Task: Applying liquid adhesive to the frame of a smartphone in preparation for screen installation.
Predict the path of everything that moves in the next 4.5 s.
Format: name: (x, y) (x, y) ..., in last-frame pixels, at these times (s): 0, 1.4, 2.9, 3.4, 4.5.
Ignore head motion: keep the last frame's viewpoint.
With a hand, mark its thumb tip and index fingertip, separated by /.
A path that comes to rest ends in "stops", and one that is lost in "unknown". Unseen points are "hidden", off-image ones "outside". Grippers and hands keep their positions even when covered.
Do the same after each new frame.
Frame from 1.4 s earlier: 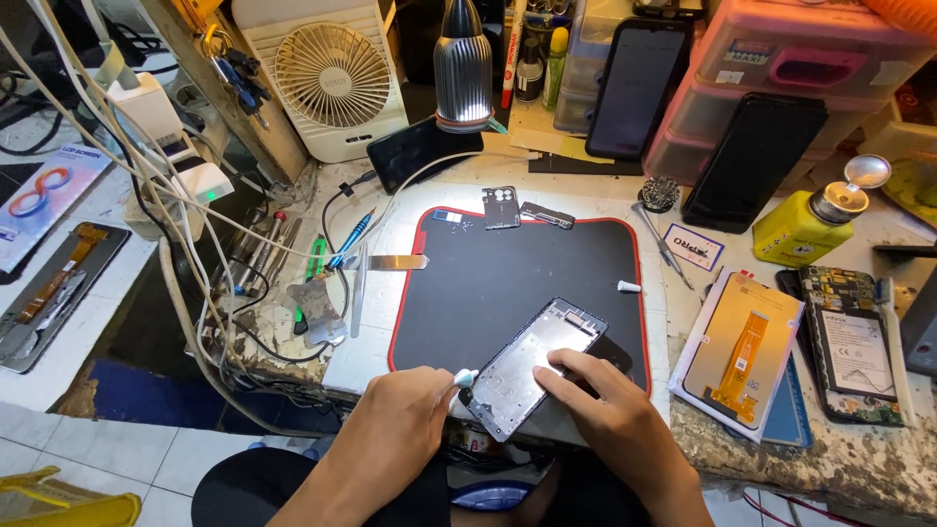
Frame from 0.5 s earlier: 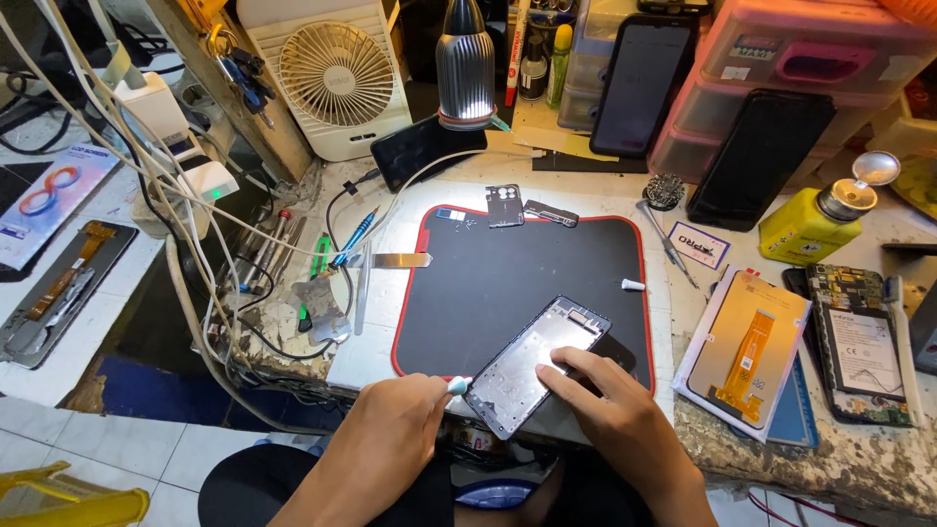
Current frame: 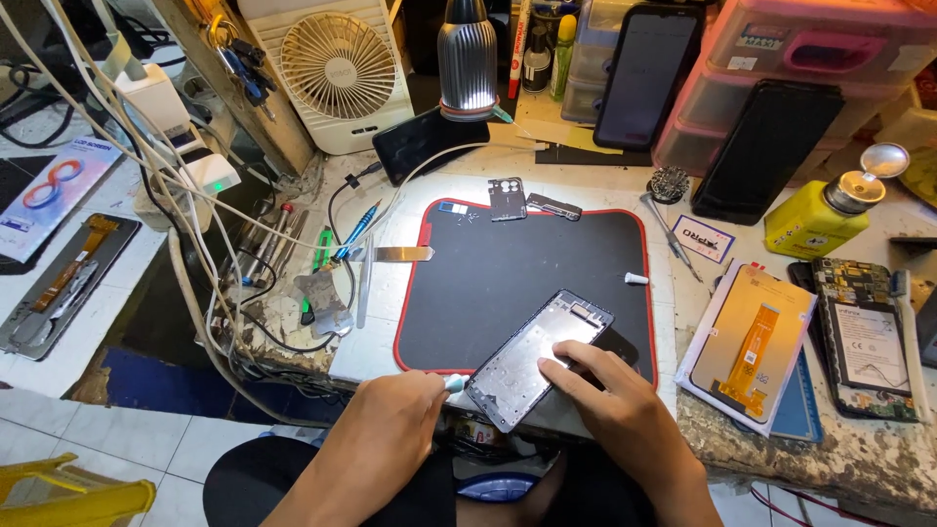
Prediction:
black smartphone frame with silver plate: (537, 359) (526, 364) (565, 329) (562, 346) (567, 342)
white and teal glue tube: (449, 385) (450, 427) (465, 349) (462, 316) (474, 302)
left hand: (438, 392)/(414, 420) (456, 421)/(463, 409) (467, 352)/(483, 343) (462, 324)/(473, 320) (476, 307)/(482, 299)
right hand: (573, 377)/(545, 363) (567, 394)/(539, 350) (616, 363)/(691, 243) (607, 395)/(720, 290) (618, 386)/(707, 303)

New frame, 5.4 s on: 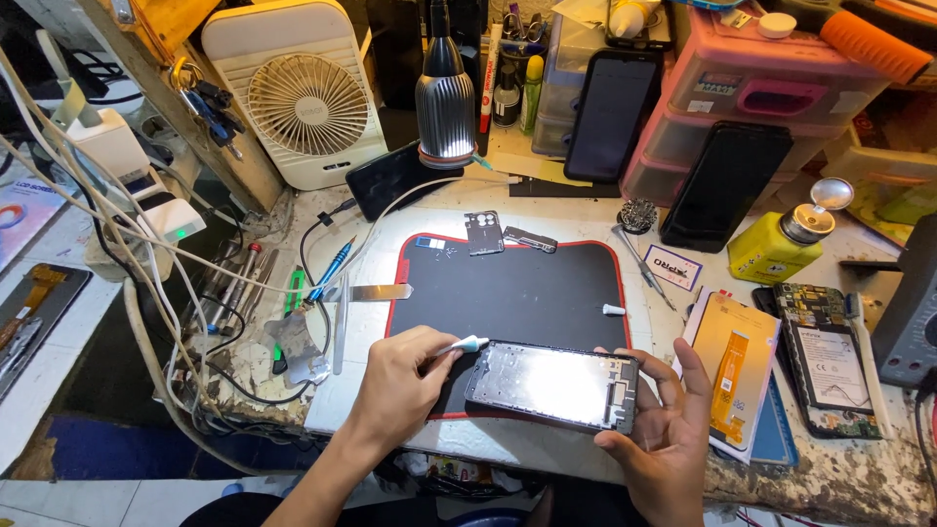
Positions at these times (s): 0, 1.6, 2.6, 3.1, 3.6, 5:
black smartphone frame with silver plate: (552, 385) (540, 405) (553, 400) stops
white and teal glue tube: (457, 347) (438, 365) (457, 358) (456, 358) (443, 351) (453, 355)
left hand: (457, 352)/(463, 350) (436, 367)/(437, 370) (454, 358)/(436, 384) (453, 355)/(432, 380) (447, 359)/(449, 353) (453, 360)/(458, 355)
right hand: (604, 435)/(680, 341) (591, 467)/(668, 369) (602, 456)/(679, 360) (603, 454)/(680, 357) (606, 440)/(682, 350) (598, 452)/(676, 357)

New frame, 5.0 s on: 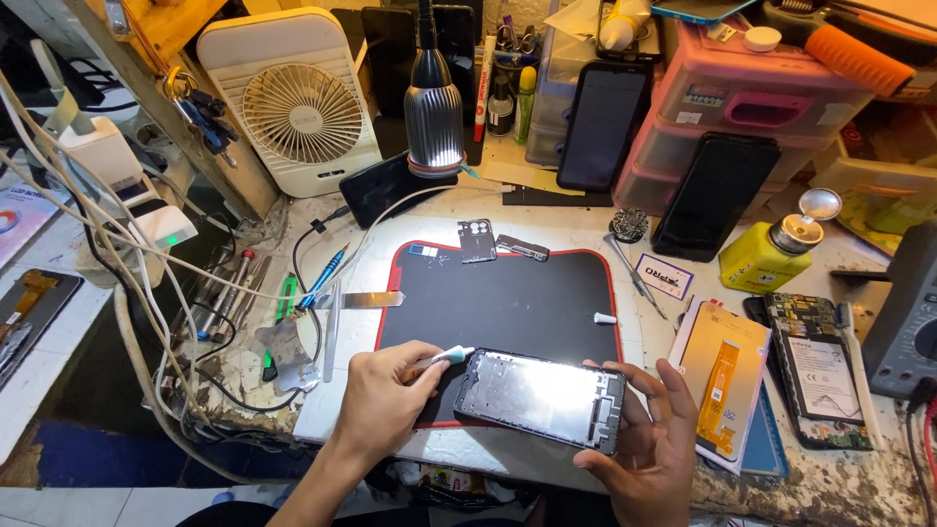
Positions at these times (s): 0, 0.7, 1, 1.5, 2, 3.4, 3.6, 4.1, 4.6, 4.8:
white and teal glue tube: (442, 359) (452, 367) (450, 373) (449, 378) (451, 383) (428, 407) (347, 430) (323, 405) (314, 356) (362, 368)
left hand: (443, 364)/(447, 359) (449, 372)/(428, 397) (448, 378)/(430, 399) (447, 385)/(430, 407) (446, 390)/(424, 416) (427, 415)/(421, 429) (357, 433)/(354, 430) (334, 409)/(331, 388) (310, 362)/(324, 351) (378, 363)/(389, 355)

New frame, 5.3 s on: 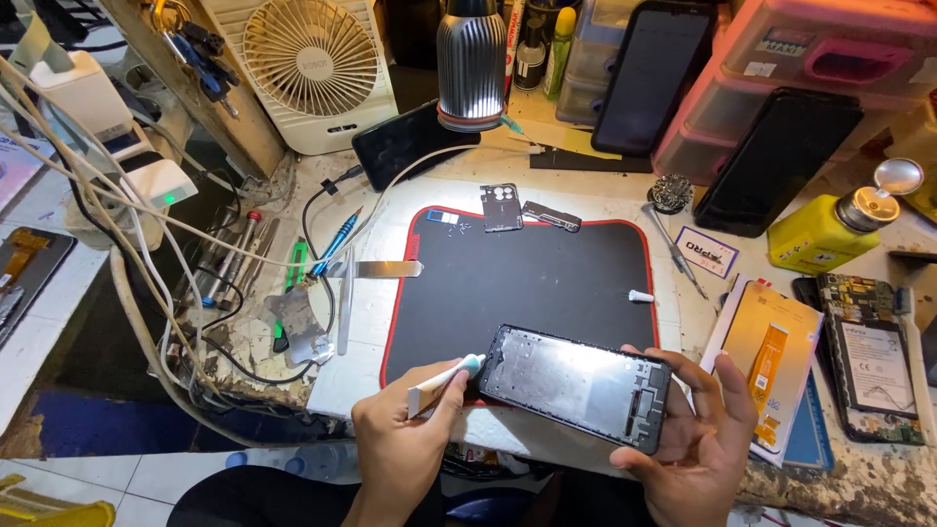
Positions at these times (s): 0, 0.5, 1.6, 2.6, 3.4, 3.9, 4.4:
white and teal glue tube: (442, 382) (449, 378) (443, 385) (446, 350) (448, 359) (446, 370) (443, 374)
left hand: (461, 377)/(464, 360) (467, 372)/(470, 356) (461, 380)/(466, 365) (467, 349)/(467, 344) (466, 358)/(465, 351) (464, 367)/(471, 356) (464, 373)/(467, 361)

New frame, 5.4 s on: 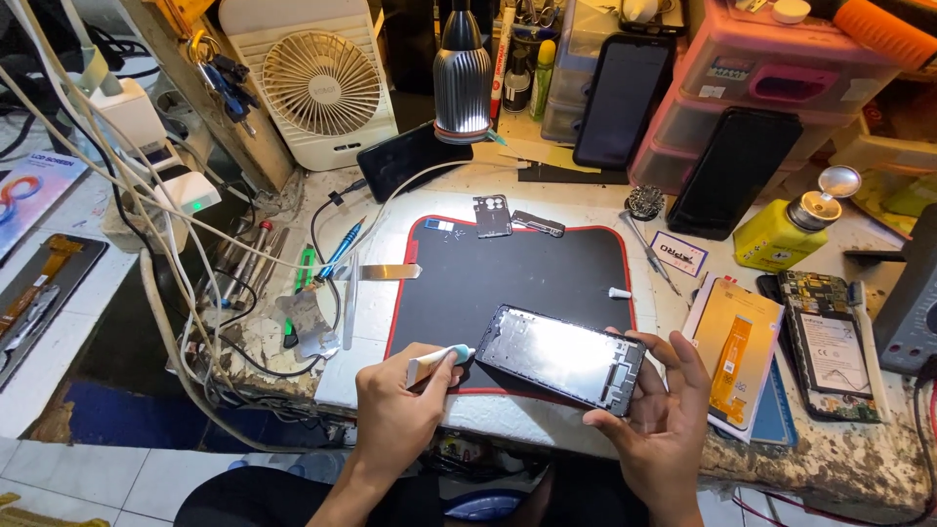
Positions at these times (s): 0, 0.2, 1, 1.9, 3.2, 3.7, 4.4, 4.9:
black smartphone frame with silver plate: (561, 359) (560, 361) (535, 415) (546, 414) (521, 409) (527, 410) (530, 377) (535, 368)
white and teal glue tube: (438, 363) (438, 364) (439, 366) (483, 455) (476, 429) (475, 417) (378, 327) (440, 309)
left hand: (455, 360)/(458, 359) (455, 361)/(456, 362) (454, 364)/(454, 366) (504, 446)/(506, 419) (495, 421)/(506, 407) (494, 416)/(509, 412) (391, 332)/(394, 325) (442, 318)/(448, 311)
right hand: (594, 419)/(670, 335) (588, 426)/(673, 342) (515, 497)/(597, 450) (539, 481)/(607, 448) (593, 494)/(612, 445) (568, 408)/(567, 379) (547, 368)/(563, 375) (558, 354)/(552, 369)

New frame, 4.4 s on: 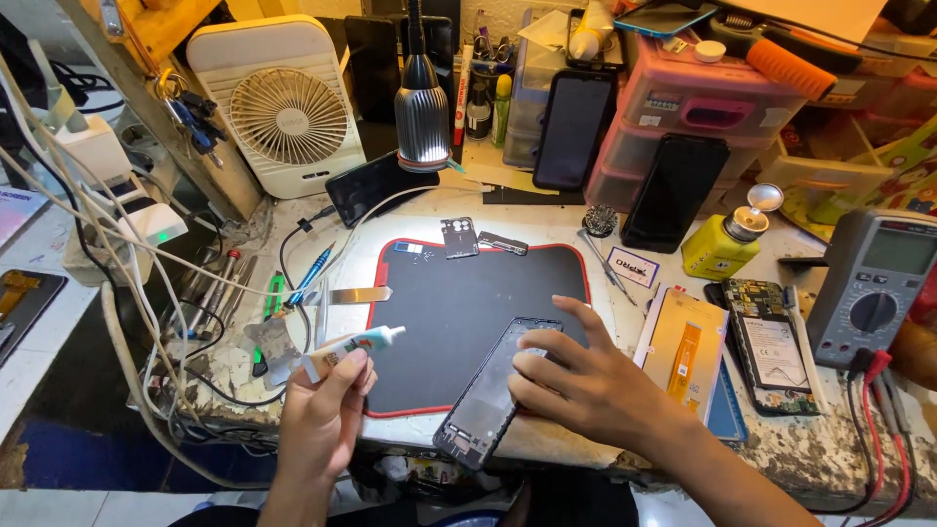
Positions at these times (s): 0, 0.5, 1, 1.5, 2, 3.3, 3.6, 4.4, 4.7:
white and teal glue tube: (348, 351) (410, 331) (485, 325) (492, 327) (494, 325) (500, 329) (500, 331) (496, 341) (495, 344)
left hand: (362, 356)/(365, 349) (412, 340)/(418, 332) (485, 327)/(471, 342) (489, 327)/(469, 348) (489, 326)/(466, 348) (489, 330)/(470, 355) (486, 333)/(472, 359) (476, 348)/(470, 372) (474, 354)/(469, 376)

